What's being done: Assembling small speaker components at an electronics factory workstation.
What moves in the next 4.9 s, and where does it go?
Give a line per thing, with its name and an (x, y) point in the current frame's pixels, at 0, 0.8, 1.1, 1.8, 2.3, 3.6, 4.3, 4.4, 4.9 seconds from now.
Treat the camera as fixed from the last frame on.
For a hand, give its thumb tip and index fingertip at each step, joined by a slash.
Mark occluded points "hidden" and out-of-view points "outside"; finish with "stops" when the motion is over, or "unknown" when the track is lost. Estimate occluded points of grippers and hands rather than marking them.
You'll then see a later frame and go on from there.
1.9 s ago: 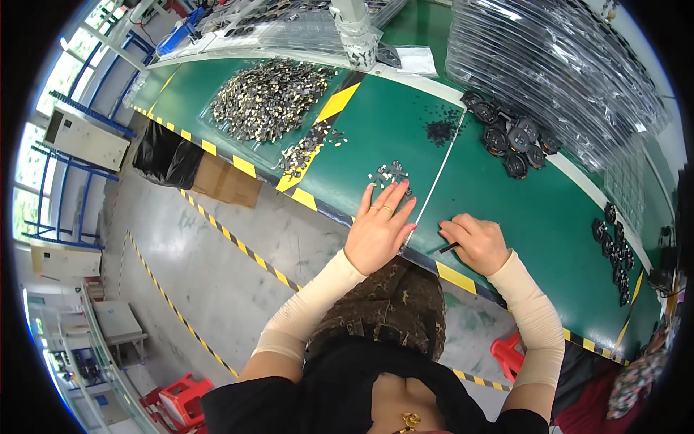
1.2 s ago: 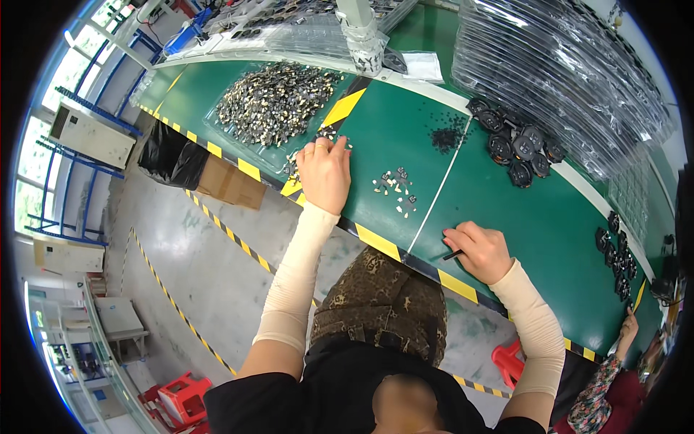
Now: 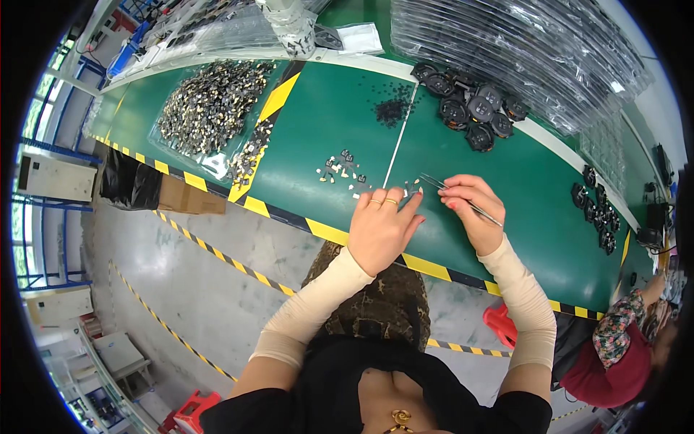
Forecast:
metal tweezers: (460, 199) (426, 211) (423, 214) (424, 214) (440, 220) (455, 209) (464, 207) (463, 211) (457, 230)
batch of small black and gold components: (343, 171) (343, 171) (343, 171) (343, 171) (343, 171) (343, 171) (365, 163) (375, 162) (384, 158)
few small black and gold components: (412, 187) (408, 208) stops
left hand: (413, 219)/(417, 197) (396, 224)/(400, 209) (394, 224)/(398, 210) (392, 226)/(400, 212) (391, 224)/(397, 212) (383, 221)/(396, 211) (382, 200)/(353, 158) (389, 199)/(364, 156) (402, 210)/(381, 160)
right hand: (449, 200)/(446, 192) (437, 227)/(427, 218) (431, 232)/(421, 223) (432, 232)/(423, 222) (436, 227)/(427, 219) (445, 206)/(439, 200) (458, 199)/(454, 183) (463, 203)/(456, 188) (453, 210)/(442, 192)

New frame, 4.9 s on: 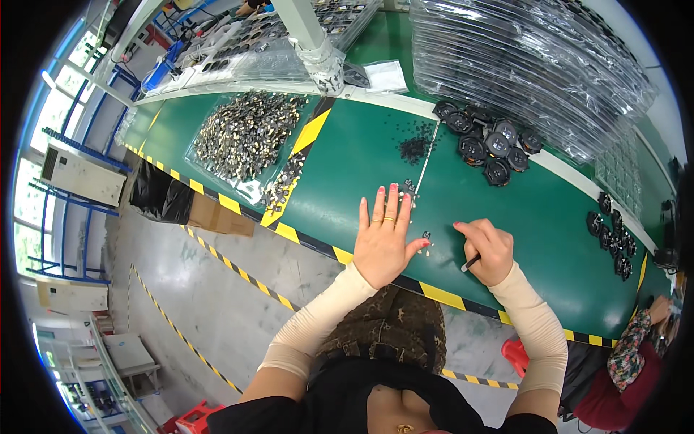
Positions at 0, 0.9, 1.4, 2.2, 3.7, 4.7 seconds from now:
metal tweezers: (473, 261) (474, 259) (473, 256) (475, 256) (434, 224) (471, 188)
batch of small black and gold components: (407, 193) (366, 158) (359, 144) (346, 122) stops
few small black and gold components: (426, 242) hidden hidden (354, 153) stops
few small black and gold components: hidden hidden hidden hidden (371, 238) (422, 232)
left hand: (423, 241)/(404, 195) (379, 182)/(376, 154) (370, 130)/(364, 111) (300, 175)/(290, 161) (374, 250)/(369, 245) (418, 253)/(421, 234)
right hand: (470, 242)/(460, 225) (471, 237)/(459, 226) (471, 238)/(459, 227) (474, 235)/(460, 225) (432, 207)/(439, 208) (459, 183)/(454, 175)

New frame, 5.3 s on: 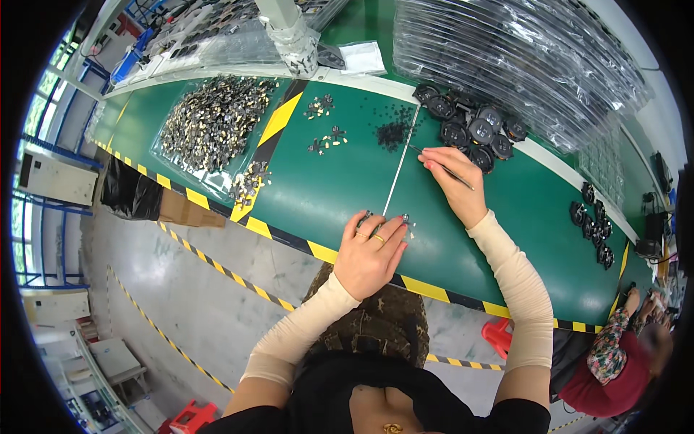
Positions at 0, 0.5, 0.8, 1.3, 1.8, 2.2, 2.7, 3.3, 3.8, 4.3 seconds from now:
metal tweezers: (442, 168) (427, 229) (429, 236) (442, 240) (464, 206) (430, 155) (453, 147) (446, 152) (460, 226) (482, 244)
left hand: (399, 245)/(403, 228) (399, 244)/(403, 227) (399, 246)/(403, 229) (397, 248)/(403, 230) (395, 245)/(404, 229) (390, 238)/(401, 222) (418, 139)/(418, 113) (375, 121)/(373, 97) (383, 168)/(387, 143) (388, 223)/(395, 215)
right hand: (431, 165)/(425, 153) (439, 250)/(426, 240) (436, 251)/(424, 242) (437, 245)/(428, 235) (453, 202)/(449, 189) (438, 144)/(427, 123) (443, 137)/(448, 128) (434, 137)/(443, 122) (440, 207)/(447, 188) (481, 233)/(456, 227)

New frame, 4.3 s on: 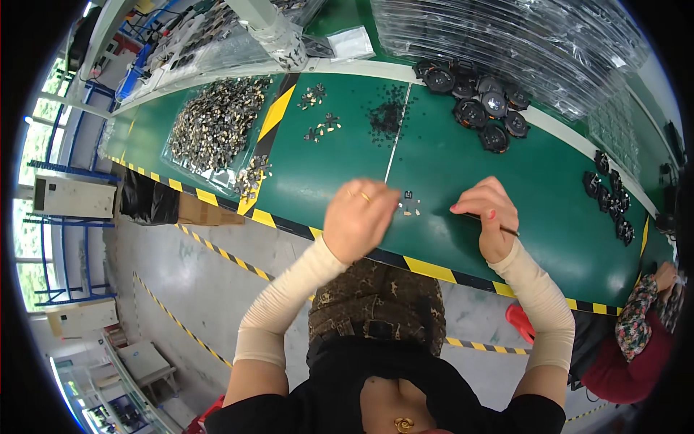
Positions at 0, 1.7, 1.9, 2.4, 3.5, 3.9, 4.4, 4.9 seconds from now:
metal tweezers: (486, 220) (453, 213) (455, 211) (457, 191) (422, 203) (421, 203) (422, 208) (437, 209)
left hand: (390, 204)/(395, 195) (403, 223)/(410, 206) (404, 224)/(411, 207) (403, 220)/(411, 204) (395, 223)/(400, 200) (393, 222)/(399, 200) (392, 222)/(396, 203) (387, 220)/(396, 203)
right hand: (482, 208)/(458, 203) (441, 211)/(435, 203) (442, 210)/(436, 203) (444, 192)/(437, 182) (431, 220)/(418, 210) (430, 220)/(417, 211) (429, 222)/(415, 213) (432, 215)/(420, 207)

